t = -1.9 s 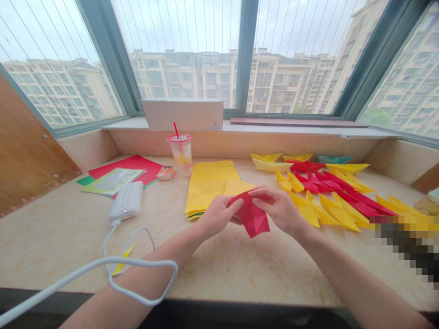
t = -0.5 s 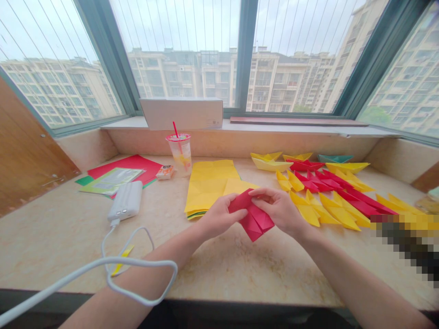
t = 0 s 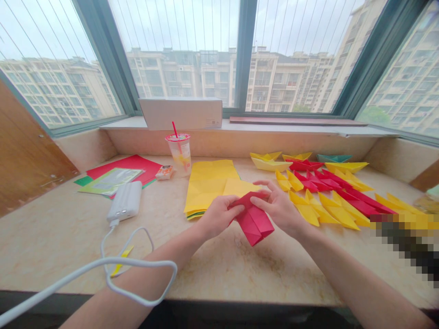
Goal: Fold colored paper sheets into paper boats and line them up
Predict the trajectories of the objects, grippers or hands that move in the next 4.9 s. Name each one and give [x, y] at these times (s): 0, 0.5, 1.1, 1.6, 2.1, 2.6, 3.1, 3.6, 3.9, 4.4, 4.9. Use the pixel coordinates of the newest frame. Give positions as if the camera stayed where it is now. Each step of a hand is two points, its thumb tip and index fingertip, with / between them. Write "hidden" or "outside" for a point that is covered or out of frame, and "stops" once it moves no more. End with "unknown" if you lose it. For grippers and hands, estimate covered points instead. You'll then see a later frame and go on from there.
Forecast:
red paper boat: [253, 218] [254, 219] [241, 197] [248, 207] [248, 213] [240, 196] [240, 200] [231, 192] [232, 193] [237, 199] [237, 197]
left hand: [247, 207]/[249, 211] [252, 214]/[249, 219] [240, 192]/[241, 188] [249, 203]/[247, 197] [248, 209]/[249, 210] [239, 193]/[238, 200] [242, 195]/[242, 204] [236, 188]/[236, 202] [235, 189]/[235, 205] [245, 195]/[242, 199] [235, 188]/[238, 195]
right hand: [251, 199]/[254, 187] [251, 200]/[251, 184] [258, 207]/[247, 189] [255, 196]/[249, 197] [253, 199]/[249, 195] [245, 205]/[243, 205] [244, 212]/[243, 200] [246, 203]/[238, 192] [244, 203]/[235, 193] [242, 209]/[232, 200] [247, 201]/[240, 195]

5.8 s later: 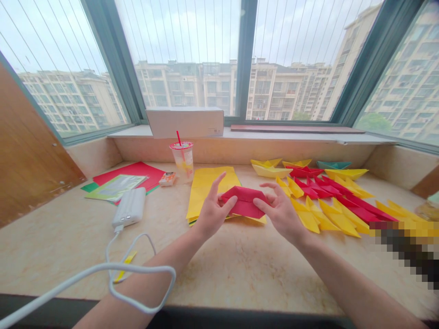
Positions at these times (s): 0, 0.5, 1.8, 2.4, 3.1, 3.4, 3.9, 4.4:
red paper boat: [244, 202] [247, 203] [247, 211] [247, 212] [244, 204] stops
left hand: [237, 198]/[229, 179] [243, 211]/[246, 195] [244, 212]/[244, 214] [245, 213]/[246, 213] [241, 199]/[244, 204] [245, 206]/[248, 203] [244, 213]/[247, 208] [246, 208]/[248, 202]
right hand: [256, 199]/[258, 188] [250, 210]/[246, 195] [248, 211]/[243, 210] [248, 211]/[243, 210] [253, 204]/[248, 201] [251, 207]/[245, 203] [249, 211]/[242, 205] [252, 208]/[248, 192]

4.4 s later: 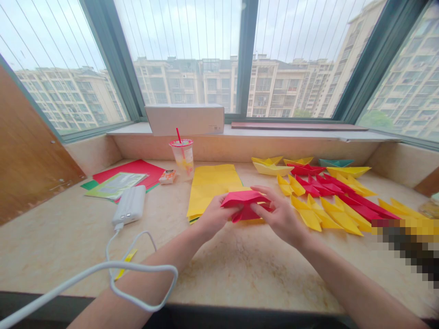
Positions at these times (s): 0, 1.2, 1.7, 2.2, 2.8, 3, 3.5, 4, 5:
red paper boat: [245, 205] [247, 198] [249, 199] [249, 198] [249, 203] [249, 204] [249, 205] [248, 214] [249, 206]
left hand: [247, 206]/[249, 199] [238, 196]/[234, 181] [239, 198]/[241, 195] [243, 205]/[246, 190] [240, 207]/[244, 202] [240, 206]/[245, 204] [242, 207]/[246, 208] [246, 215]/[245, 219] [241, 206]/[237, 211]
right hand: [253, 206]/[249, 190] [252, 204]/[247, 192] [253, 204]/[248, 193] [255, 206]/[251, 190] [253, 208]/[245, 201] [253, 208]/[247, 201] [255, 206]/[249, 205] [250, 214]/[245, 217] [260, 202]/[259, 208]

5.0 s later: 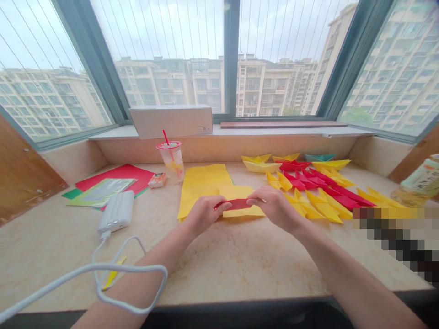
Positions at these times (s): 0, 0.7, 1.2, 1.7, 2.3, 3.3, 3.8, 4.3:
red paper boat: [238, 204] [236, 188] [230, 201] [234, 204] [234, 206] [238, 203] stops
left hand: [230, 205]/[228, 210] [222, 189]/[214, 179] [225, 192]/[222, 184] [230, 202]/[229, 188] [227, 211]/[229, 187] [229, 204]/[232, 204] stops
right hand: [248, 200]/[247, 206] [252, 191]/[249, 193] [244, 201]/[238, 198] [240, 208]/[235, 205] [237, 213]/[234, 211] [242, 206]/[240, 207] [242, 206]/[240, 208] [239, 208]/[242, 212]

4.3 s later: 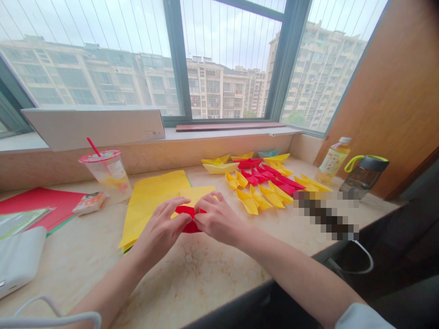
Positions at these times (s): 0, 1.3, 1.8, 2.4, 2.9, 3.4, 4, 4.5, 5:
red paper boat: [190, 218] [291, 165] [292, 165] [294, 170] stops
small yellow paper sheet: [197, 196] [197, 196] [197, 196] [200, 198] [201, 198] [204, 195] [194, 206] [192, 213] [193, 227]
right hand: [195, 220]/[199, 222] [292, 164]/[298, 163] [290, 155]/[290, 158] [191, 234]/[187, 216] [200, 217]/[197, 212] [204, 205]/[203, 211] [208, 190]/[203, 192] [207, 196]/[208, 194] [212, 208]/[208, 216]

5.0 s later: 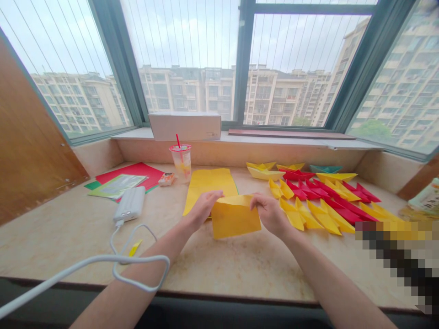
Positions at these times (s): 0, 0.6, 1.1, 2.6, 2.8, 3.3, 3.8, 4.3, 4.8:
small yellow paper sheet: [235, 217] [235, 214] [240, 243] [237, 196] [238, 198] [239, 198] [233, 194] [232, 196] [233, 202]
left hand: [222, 192]/[225, 199] [229, 197]/[229, 196] [235, 212]/[243, 222] [231, 196]/[230, 189] [228, 195]/[230, 190] [228, 194]/[217, 191] [240, 215]/[240, 200] [227, 192]/[232, 194] [227, 193]/[229, 195]
right hand: [257, 205]/[252, 211] [251, 193]/[250, 186] [243, 205]/[240, 193] [251, 194]/[249, 196] [255, 192]/[252, 190] [252, 195]/[249, 192] [245, 206]/[243, 205] [244, 202]/[243, 196] [243, 202]/[242, 193]

